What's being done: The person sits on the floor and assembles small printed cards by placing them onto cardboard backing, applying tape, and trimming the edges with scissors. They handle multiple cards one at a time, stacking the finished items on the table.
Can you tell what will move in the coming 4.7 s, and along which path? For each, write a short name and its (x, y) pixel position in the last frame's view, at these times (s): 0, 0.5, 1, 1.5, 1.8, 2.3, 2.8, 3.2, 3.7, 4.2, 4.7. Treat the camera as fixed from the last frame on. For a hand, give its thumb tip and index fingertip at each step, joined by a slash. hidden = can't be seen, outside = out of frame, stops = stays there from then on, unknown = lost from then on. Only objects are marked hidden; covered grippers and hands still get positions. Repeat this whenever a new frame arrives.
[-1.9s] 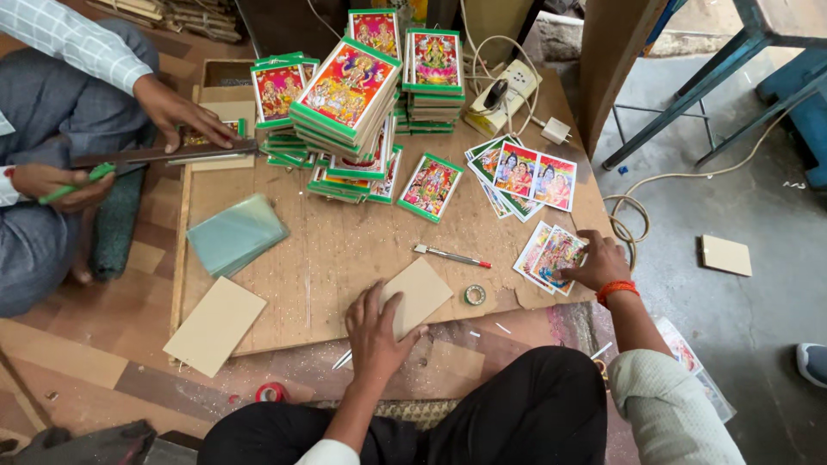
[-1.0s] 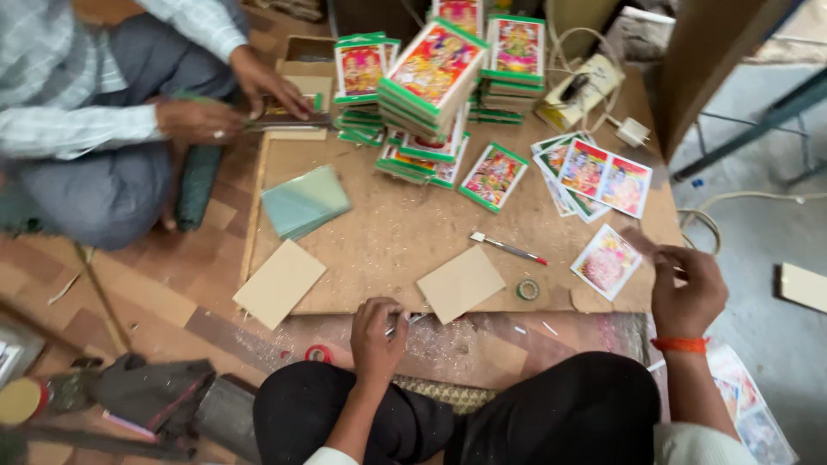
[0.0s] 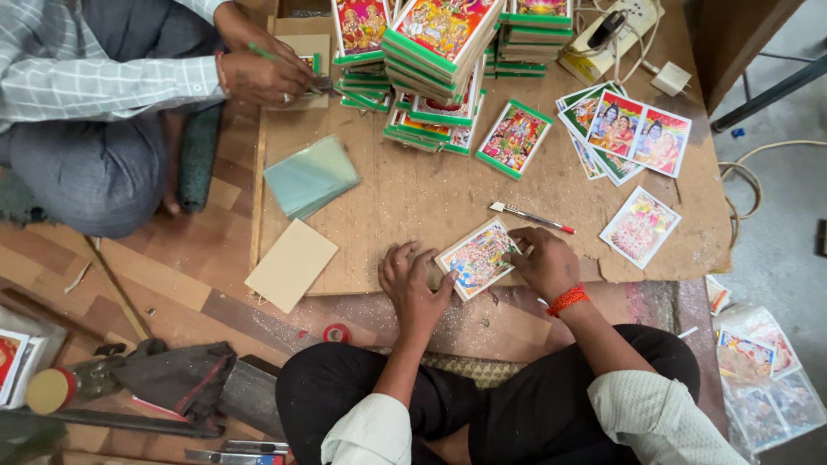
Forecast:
green tape roll: (551, 261) (551, 261) (551, 261) (551, 261) (551, 261) (504, 296) (485, 322) (482, 327) (486, 327) (482, 326) (472, 310)
left hand: (454, 273)/(434, 254) (451, 274)/(431, 256) (450, 274)/(431, 257) (449, 273)/(430, 258) (436, 274)/(421, 255) (464, 333)/(461, 316) (464, 330)/(463, 327) (429, 269)/(426, 269) (434, 264)/(430, 262) stops
right hand: (504, 256)/(510, 233) (524, 248)/(524, 242) (518, 253)/(522, 247) (518, 252)/(522, 246) (557, 251)/(561, 238) (515, 304)/(511, 286) (489, 332)/(489, 316) (478, 331)/(475, 325) (480, 331)/(470, 310) (478, 331)/(469, 311) (526, 270)/(530, 253)

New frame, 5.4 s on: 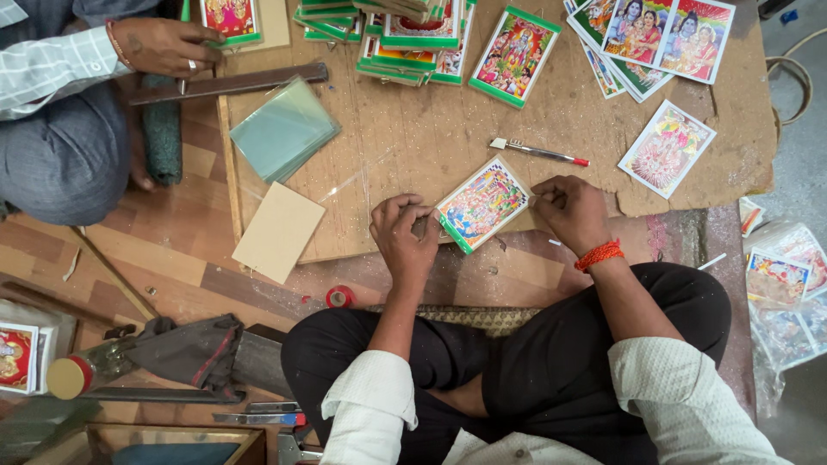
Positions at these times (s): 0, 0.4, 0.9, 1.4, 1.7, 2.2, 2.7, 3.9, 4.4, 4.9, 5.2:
green tape roll: (477, 261) (477, 261) (477, 261) (477, 261) (477, 261) (477, 261) (469, 254) (484, 258) (493, 285) (481, 289) (486, 261)
left hand: (435, 215)/(429, 212) (435, 215)/(429, 210) (437, 214)/(430, 209) (469, 248)/(432, 204) (448, 225)/(432, 208) (368, 188)/(364, 175) (431, 244)/(430, 236) (420, 240)/(423, 234) (441, 211)/(448, 181) (446, 220)/(442, 196) (475, 273)/(476, 266)
right hand: (533, 199)/(538, 188) (530, 203)/(533, 182) (491, 235)/(485, 216) (488, 234)/(484, 217) (495, 242)/(486, 217) (463, 276)/(483, 224) (459, 264)/(479, 219) (495, 252)/(493, 205) (497, 278)/(495, 249) (494, 281)/(492, 241) (497, 269)/(493, 253)

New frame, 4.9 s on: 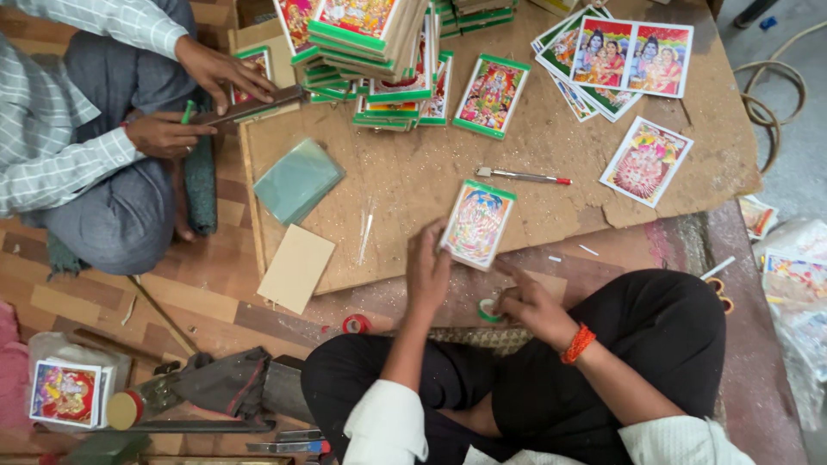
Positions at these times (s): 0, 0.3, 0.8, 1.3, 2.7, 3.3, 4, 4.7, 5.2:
green tape roll: (490, 310) (489, 282) (488, 291) (502, 281) hidden (493, 269) (493, 269) (497, 275) (496, 278)
left hand: (449, 246)/(444, 224) (481, 294)/(483, 287) (471, 291)/(472, 285) (444, 250)/(438, 251) (462, 266)/(444, 236) (450, 246)/(436, 237) (435, 231)/(413, 203) (425, 249)/(423, 243) (474, 281)/(478, 266)
right hand: (503, 302)/(499, 263) (502, 289)/(497, 274) (500, 301)/(496, 286) (504, 291)/(500, 281) (478, 298)/(459, 225) (492, 297)/(459, 228) (495, 280)/(510, 228) (495, 275)/(492, 235) (497, 279)/(487, 233)

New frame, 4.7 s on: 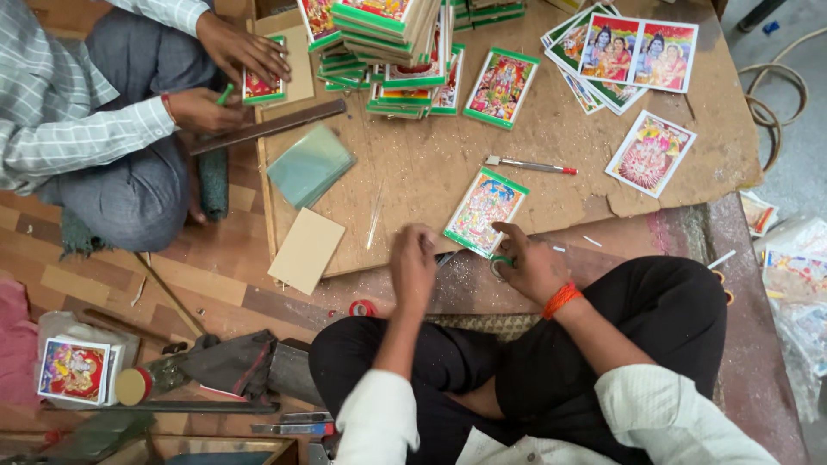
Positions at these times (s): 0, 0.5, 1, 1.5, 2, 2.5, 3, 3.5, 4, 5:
colourful blue deity print: (486, 212) (485, 211) (485, 213) (487, 197) (495, 80) stops
pink and red deity print: (650, 152) (650, 152) (650, 152) (650, 152) (650, 152) (669, 157) (767, 174) (633, 153) (470, 224) (472, 224)
cardboard backing: (306, 251) (306, 251) (306, 251) (306, 251) (306, 251) (360, 225) (453, 215) (474, 222) stops
green tape roll: (501, 265) (501, 267) (510, 264) (563, 214) (552, 217) stops
left hand: (432, 237)/(430, 232) (479, 270)/(484, 255) (443, 257)/(447, 238) (487, 238)/(475, 196) (373, 221)/(339, 192) (380, 243)/(342, 214) (443, 211)/(445, 193) (464, 231)/(446, 214) (437, 240)/(434, 227) (440, 241)/(434, 229)
right hand: (499, 265)/(497, 225) (502, 268)/(493, 223) (514, 262)/(497, 228) (560, 214)/(557, 198) (546, 213)/(545, 201) (629, 171)/(714, 119) (741, 183)/outside (638, 179)/(642, 162) (502, 249)/(504, 241) (512, 215)/(517, 206)

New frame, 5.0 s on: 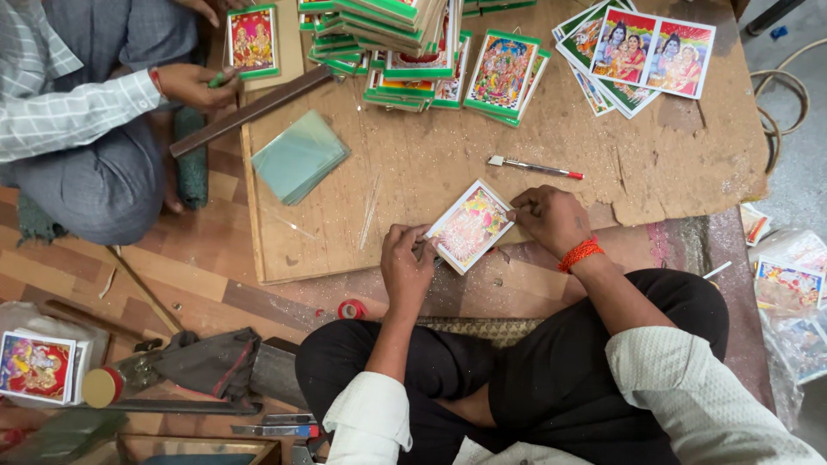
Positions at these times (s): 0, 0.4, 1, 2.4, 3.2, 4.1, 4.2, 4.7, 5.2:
pink and red deity print: (470, 226) (471, 226) (472, 226) (466, 221) (402, 231) (402, 265) (422, 265) (436, 264) (439, 266)
orange-handled scissors: (427, 271) (427, 271) (427, 271) (427, 271) (427, 271) (501, 334) (506, 336) stops
left hand: (435, 240)/(429, 228) (433, 239)/(429, 228) (453, 253)/(431, 226) (432, 243)/(421, 220) (400, 231)/(393, 224) (423, 270)/(420, 256) (440, 273)/(437, 258) (456, 273)/(453, 261) (458, 275)/(454, 261)
right hand: (510, 216)/(516, 206) (511, 217)/(517, 206) (557, 213)/(559, 195) (680, 276)/(678, 260) (487, 280)/(468, 251) (512, 357)/(496, 310) (521, 362)/(499, 314) (508, 365)/(496, 313) (507, 367)/(499, 312)

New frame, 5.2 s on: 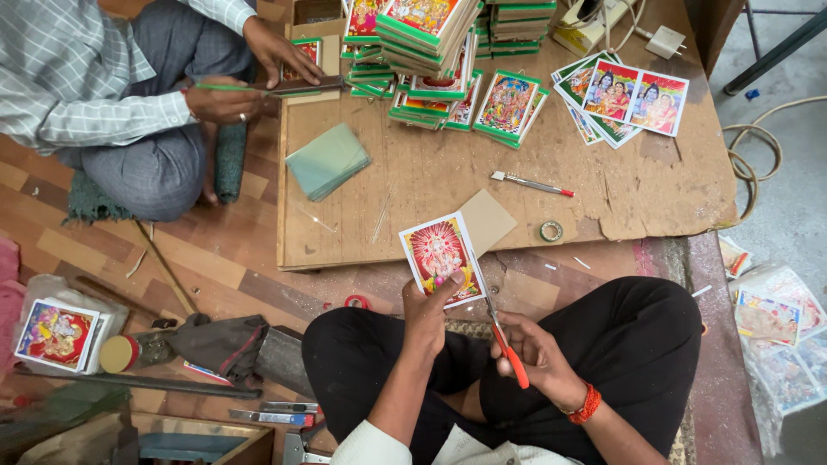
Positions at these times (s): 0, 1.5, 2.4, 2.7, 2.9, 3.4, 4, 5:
pink and red deity print: (442, 261) (425, 286) (466, 237) (462, 240) (461, 242) (470, 238) stops
cardboard backing: (483, 222) (483, 222) (483, 222) (482, 221) (480, 220) (472, 233) stops
orange-handled scissors: (500, 331) (492, 340) (477, 306) stops
left hand: (459, 275)/(456, 264) (438, 301)/(431, 288) (470, 211)/(480, 190) (435, 251)/(421, 225) (440, 262)/(424, 236) (436, 253)/(428, 242) stops
right hand: (498, 366)/(494, 315) (484, 362)/(489, 326) (489, 312)/(484, 301) (507, 235)/(513, 224) (490, 229)/(506, 212) (499, 232)/(516, 219) (507, 231)/(517, 225) (509, 233)/(518, 225)

